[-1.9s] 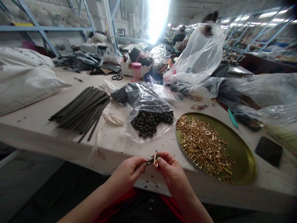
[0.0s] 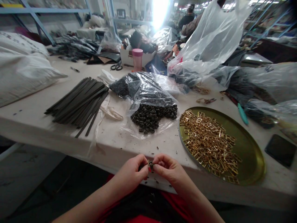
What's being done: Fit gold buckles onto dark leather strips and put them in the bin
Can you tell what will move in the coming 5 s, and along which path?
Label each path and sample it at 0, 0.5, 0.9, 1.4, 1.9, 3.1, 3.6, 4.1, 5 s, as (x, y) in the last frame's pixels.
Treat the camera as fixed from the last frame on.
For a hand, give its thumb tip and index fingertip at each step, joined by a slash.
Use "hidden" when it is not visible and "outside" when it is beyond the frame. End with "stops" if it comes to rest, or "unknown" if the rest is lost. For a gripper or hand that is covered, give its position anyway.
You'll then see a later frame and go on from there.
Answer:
dark leather strip: (150, 165) (152, 169) (146, 174) (147, 172) (145, 165) (149, 176) (150, 174) (141, 153) (148, 163)
gold buckle: (150, 166) (150, 170) (150, 173) (149, 171) (149, 164) (155, 175) (154, 176) (150, 153) (153, 161)
small dark leather loop: hidden hidden hidden hidden hidden hidden hidden (157, 126) (152, 162)
left hand: (149, 167)/(147, 172) (150, 173)/(149, 178) (151, 176)/(149, 179) (146, 178)/(147, 182) (147, 165)/(145, 169) (150, 183)/(152, 158) (151, 181)/(158, 171) (147, 155)/(147, 157) (150, 166)/(148, 171)
right hand: (152, 167)/(154, 166) (155, 173)/(157, 172) (156, 180)/(150, 176) (156, 178)/(149, 165) (155, 170)/(147, 161) (158, 178)/(155, 165) (154, 169)/(154, 160) (158, 130)/(156, 129) (156, 163)/(156, 167)

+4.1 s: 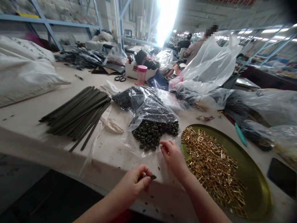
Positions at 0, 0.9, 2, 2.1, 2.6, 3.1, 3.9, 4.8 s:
dark leather strip: (144, 177) (152, 188) (147, 184) (148, 183) (149, 189) (159, 208) (154, 217) (156, 214)
gold buckle: (153, 177) (155, 181) (154, 180) (154, 180) (161, 182) (164, 205) (170, 204) hidden
small dark leather loop: (161, 144) (155, 182) (152, 183) (151, 183) (152, 186) (154, 195) (157, 210) hidden
left hand: (151, 181)/(151, 182) (154, 195)/(151, 201) (152, 185)/(151, 172) (150, 183)/(150, 171) (155, 196)/(156, 188) outside/(156, 220) outside/(155, 222) outside/(163, 214)
right hand: (162, 149)/(159, 147) (161, 191)/(161, 197) (155, 186)/(147, 177) (155, 187)/(148, 177) (160, 188)/(157, 178) (153, 218)/(160, 212) (162, 207)/(164, 216) outside/(154, 208)

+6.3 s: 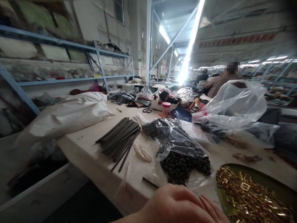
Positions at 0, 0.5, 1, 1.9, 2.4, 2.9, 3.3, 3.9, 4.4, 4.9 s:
dark leather strip: hidden hidden (125, 159) outside outside outside outside outside outside outside
small dark leather loop: hidden hidden hidden hidden hidden hidden hidden hidden (190, 186) (201, 214)

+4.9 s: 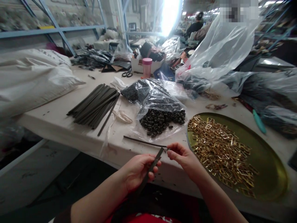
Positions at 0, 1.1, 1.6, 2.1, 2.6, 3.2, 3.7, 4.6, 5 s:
dark leather strip: (148, 172) (152, 176) (156, 163) (159, 165) (160, 169) (162, 158) (158, 149) (161, 156) (160, 161)
small dark leather loop: (166, 150) (168, 156) (168, 157) (166, 159) (171, 160) (173, 154) (173, 150) (173, 144) (177, 147)
left hand: (158, 161)/(160, 159) (161, 165)/(163, 163) (159, 155)/(165, 163) (162, 163)/(161, 170) (159, 175)/(160, 179) (163, 162)/(159, 170) (160, 151)/(159, 159) (161, 158)/(163, 163) (160, 164)/(161, 169)
right hand: (167, 152)/(168, 150) (169, 153)/(167, 153) (172, 155)/(168, 154) (167, 159)/(166, 157) (172, 158)/(172, 153) (172, 160)/(169, 155) (191, 127)/(189, 126) (175, 145)/(173, 146) (179, 148)/(177, 145)

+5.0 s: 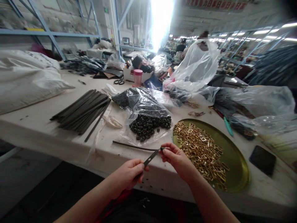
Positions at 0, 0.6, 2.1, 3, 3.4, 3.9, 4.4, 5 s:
small dark leather loop: (162, 149) (170, 140) stops
left hand: (147, 165)/(148, 171) (151, 161)/(149, 169) (149, 159)/(147, 165) (146, 161)/(144, 168) stops
right hand: (164, 149)/(162, 147) (181, 140)/(181, 141) (152, 158)/(153, 156) (151, 162)/(146, 163) (151, 160)/(149, 161) (151, 162)/(148, 162) (151, 161)/(149, 163) (151, 163)/(149, 159)

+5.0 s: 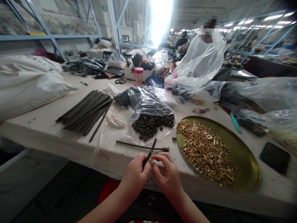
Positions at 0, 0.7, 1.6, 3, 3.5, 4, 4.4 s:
dark leather strip: (147, 159) (147, 159) (149, 162) (150, 166) (153, 167) (149, 166) (149, 166)
gold buckle: (152, 159) (153, 157) (154, 160) (151, 167) (151, 169) (151, 166) (150, 166)
left hand: (150, 161)/(148, 168) (151, 161)/(150, 167) (154, 164)/(152, 172) (153, 168)/(153, 173) (152, 168)/(147, 174) (150, 166)/(147, 171) (150, 167)/(148, 172)
right hand: (155, 163)/(153, 159) (155, 160)/(152, 162) (156, 161)/(156, 162) (155, 163)/(154, 166) (163, 167)/(152, 166) (152, 166)/(154, 166) (152, 167)/(154, 164)

